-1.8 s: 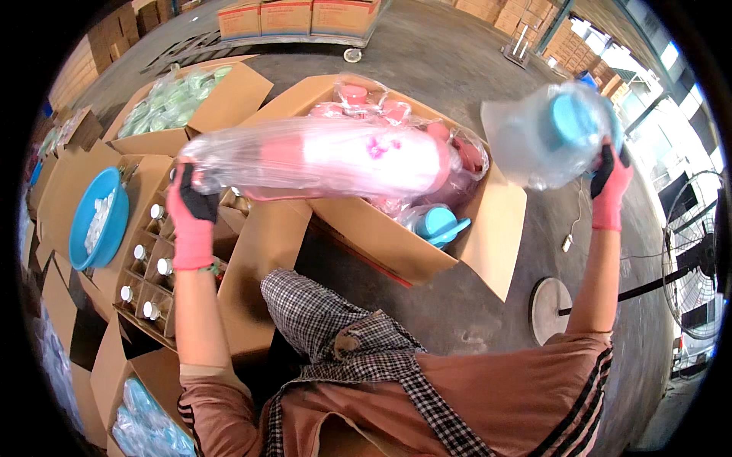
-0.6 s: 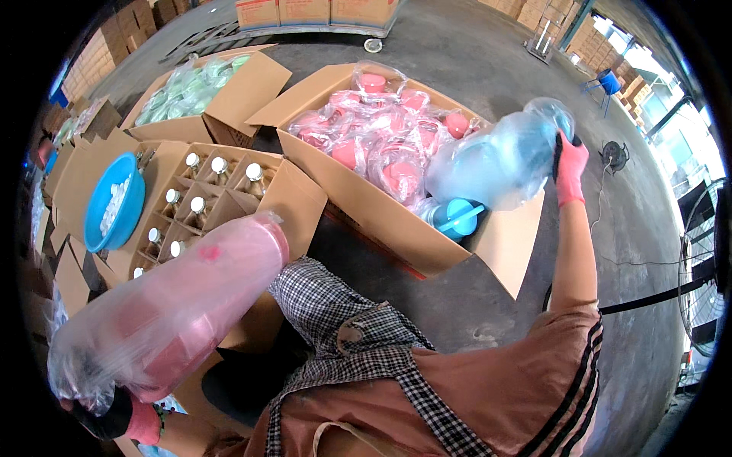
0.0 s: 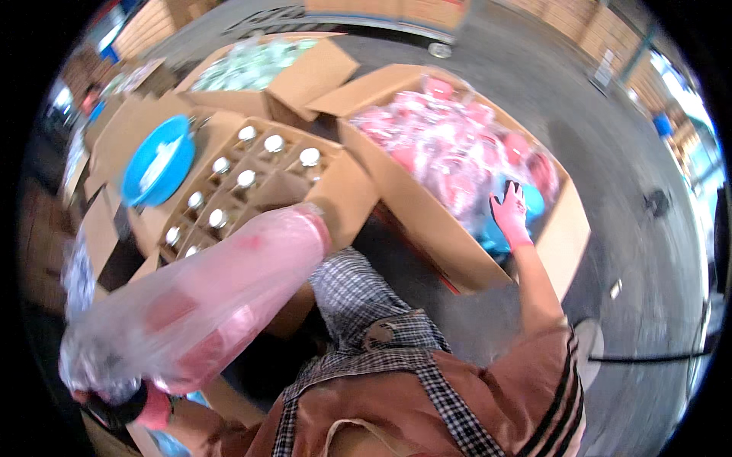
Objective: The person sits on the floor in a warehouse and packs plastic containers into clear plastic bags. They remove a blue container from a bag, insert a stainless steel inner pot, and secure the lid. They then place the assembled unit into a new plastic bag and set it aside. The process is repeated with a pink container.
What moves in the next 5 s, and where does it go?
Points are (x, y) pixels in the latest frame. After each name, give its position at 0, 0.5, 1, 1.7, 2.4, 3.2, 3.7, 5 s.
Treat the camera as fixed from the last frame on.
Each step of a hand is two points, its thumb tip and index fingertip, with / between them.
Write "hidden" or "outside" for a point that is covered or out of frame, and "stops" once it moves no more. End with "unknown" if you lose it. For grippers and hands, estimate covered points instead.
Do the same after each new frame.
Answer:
blue thermos shell in plastic bag: (520, 203) (503, 221) stops
pink thermos shell with handle: (234, 299) (213, 387) (267, 362) (267, 344) (289, 317) (316, 316) (311, 328) (268, 314)
round pink thermos base with black center: (311, 228) hidden hidden hidden hidden hidden hidden (194, 279)
clear plastic bag: (172, 320) (166, 403) (248, 364) (284, 364) (292, 350) (295, 354) (266, 370) (310, 363)
left hand: (81, 365)/(65, 351) (98, 437)/(78, 409) outside (211, 423)/(204, 404) (271, 363)/(244, 333) (271, 333)/(247, 313) (285, 375)/(254, 352) (275, 377)/(249, 366)
right hand: (484, 197)/(500, 183) (218, 340)/(214, 341) (247, 326)/(252, 337) (307, 364)/(274, 313) (256, 314)/(231, 234) (291, 306)/(257, 249) (309, 299)/(275, 262) (292, 345)/(285, 328)

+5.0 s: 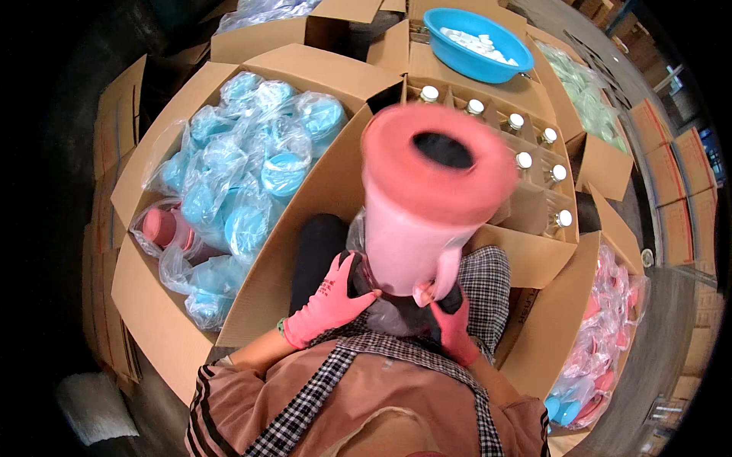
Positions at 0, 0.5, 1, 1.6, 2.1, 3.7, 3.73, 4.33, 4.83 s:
pink thermos shell with handle: (412, 240) (419, 257) (411, 253) (420, 264) (422, 249) stops
round pink thermos base with black center: (440, 158) (476, 199) (444, 194) (458, 195) (481, 165) (352, 122) (348, 121) (310, 137) (359, 157)
shiny silver inner flask: (430, 139) (430, 139) (430, 139) (430, 139) (430, 139) (439, 115) (444, 109) (447, 64) (477, 151)
left hand: (376, 296)/(367, 258) (386, 297)/(392, 291) (376, 258)/(375, 247) (445, 207)/(446, 169) (437, 214)/(450, 172) (329, 152)/(330, 148) (326, 153)/(327, 150) (353, 108)/(383, 99) (353, 125)/(383, 127)
right hand: (421, 300)/(433, 283) (416, 311)/(427, 293) (436, 290)/(438, 278) (504, 196)/(482, 187) (518, 224)/(556, 159) (453, 118)/(463, 97) (462, 112)/(475, 90) (527, 185)/(529, 158) (509, 165)/(508, 150)

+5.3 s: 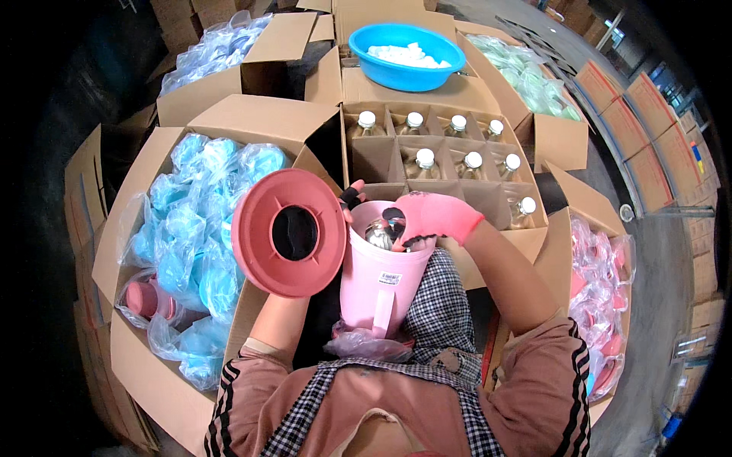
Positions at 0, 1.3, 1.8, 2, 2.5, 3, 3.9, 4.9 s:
pink thermos shell with handle: (383, 278) (377, 296) (377, 299) (376, 304) (375, 304) (380, 299) (384, 304) (381, 298)
round pink thermos base with black center: (291, 232) (393, 223) (391, 222) (389, 226) (387, 226) (390, 231) (393, 232) (388, 226)
left hand: (318, 200)/(351, 191) (356, 278)/(362, 206) (353, 269)/(361, 216) (346, 273)/(356, 226) (352, 277)/(353, 228) (350, 196)/(362, 198) (364, 192)/(366, 212) (357, 264)/(356, 221)
right hand: (400, 251)/(393, 226) (415, 280)/(425, 215) (419, 276)/(422, 228) (418, 277)/(422, 236) (411, 279)/(413, 234) (432, 194)/(411, 200) (374, 184)/(368, 200) (402, 275)/(406, 238)

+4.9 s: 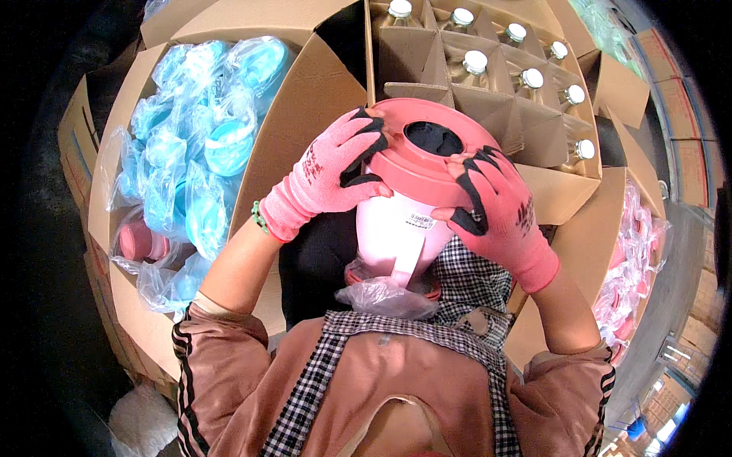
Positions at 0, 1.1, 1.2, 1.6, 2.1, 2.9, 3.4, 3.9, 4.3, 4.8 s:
pink thermos shell with handle: (405, 228) (408, 243) (410, 248) (409, 266) (406, 270) (388, 239) (399, 253) (380, 254) (378, 256) (416, 236)
round pink thermos base with black center: (430, 144) (413, 155) (418, 165) (418, 181) (420, 183) (450, 175) (501, 241) (475, 224) (463, 217) (492, 166)
left hand: (381, 192)/(382, 133) (414, 96)/(413, 119) (418, 101)/(416, 125) (418, 111)/(417, 130) (424, 125)/(385, 139) (364, 111)/(409, 124) (357, 208)/(431, 175) (385, 207)/(415, 163) (394, 171)/(404, 162) (409, 199)/(401, 136)
right hand: (442, 216)/(456, 167) (469, 117)/(439, 123) (478, 127)/(444, 131) (449, 111)/(442, 148) (431, 103)/(421, 131) (536, 174)/(503, 142) (566, 195)/(524, 159) (438, 111)/(467, 140) (420, 117)/(433, 121) (544, 205)/(532, 178)

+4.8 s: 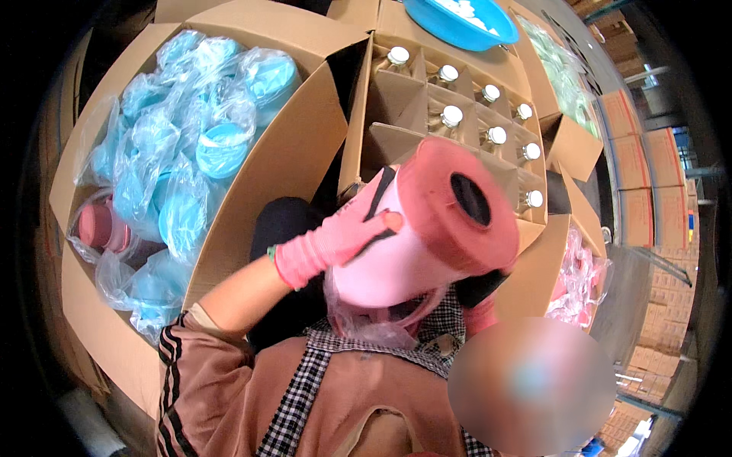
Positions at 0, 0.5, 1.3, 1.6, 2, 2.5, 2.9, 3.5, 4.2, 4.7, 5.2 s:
pink thermos shell with handle: (389, 260) (401, 267) (418, 289) (414, 284) (395, 293) (366, 295) (368, 300) (353, 301) (388, 333) (381, 334) (406, 323)
round pink thermos base with black center: (462, 206) (441, 170) (448, 180) (447, 173) (450, 186) (466, 229) (455, 226) (473, 264) (461, 367) (473, 339) (448, 295)
left hand: (400, 223)/(393, 170) (380, 316)/(374, 227) (380, 274)/(389, 171) (367, 242)/(376, 147) (371, 248)/(383, 172) (386, 134)/(388, 159) (402, 148)/(364, 188) (404, 219)/(416, 203) (387, 324)/(378, 305) (443, 290)/(456, 251) (403, 207)/(387, 182)
right hand: (499, 242)/(490, 220) (477, 160)/(453, 139) (446, 290)/(485, 230) (441, 280)/(485, 219) (421, 291)/(457, 238) (535, 154)/(511, 136) (449, 123)/(481, 160) (416, 157)/(415, 135) (483, 288)/(487, 275) (431, 211)/(442, 211) (405, 158)/(394, 152)

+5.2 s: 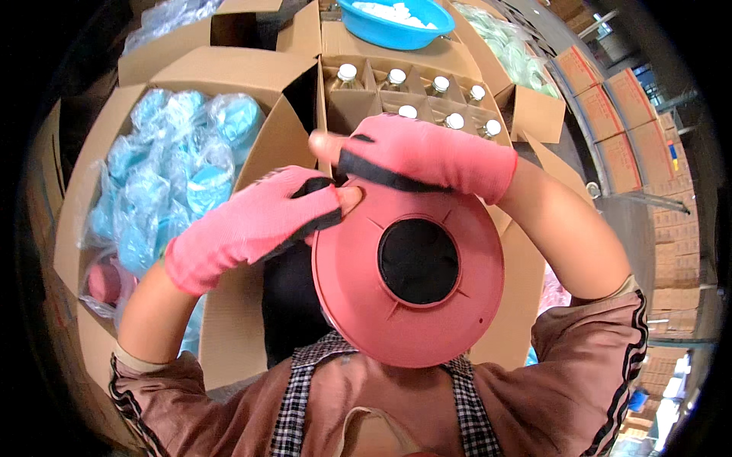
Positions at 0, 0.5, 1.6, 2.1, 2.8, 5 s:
pink thermos shell with handle: (383, 297) (408, 301) (404, 276) (379, 294) (378, 301) (380, 256)
round pink thermos base with black center: (414, 265) (403, 266) (351, 212) (361, 258) (369, 236) (403, 184)
left hand: (349, 199)/(338, 184) (398, 264)/(404, 210) (352, 178)/(318, 160) (332, 204)/(303, 209) (297, 179)/(314, 193) (372, 180)/(373, 152)
right hand: (348, 162)/(343, 160) (460, 216)/(418, 186) (402, 147)/(384, 164) (314, 154)/(348, 171) (339, 142)/(368, 169) (448, 150)/(413, 147)

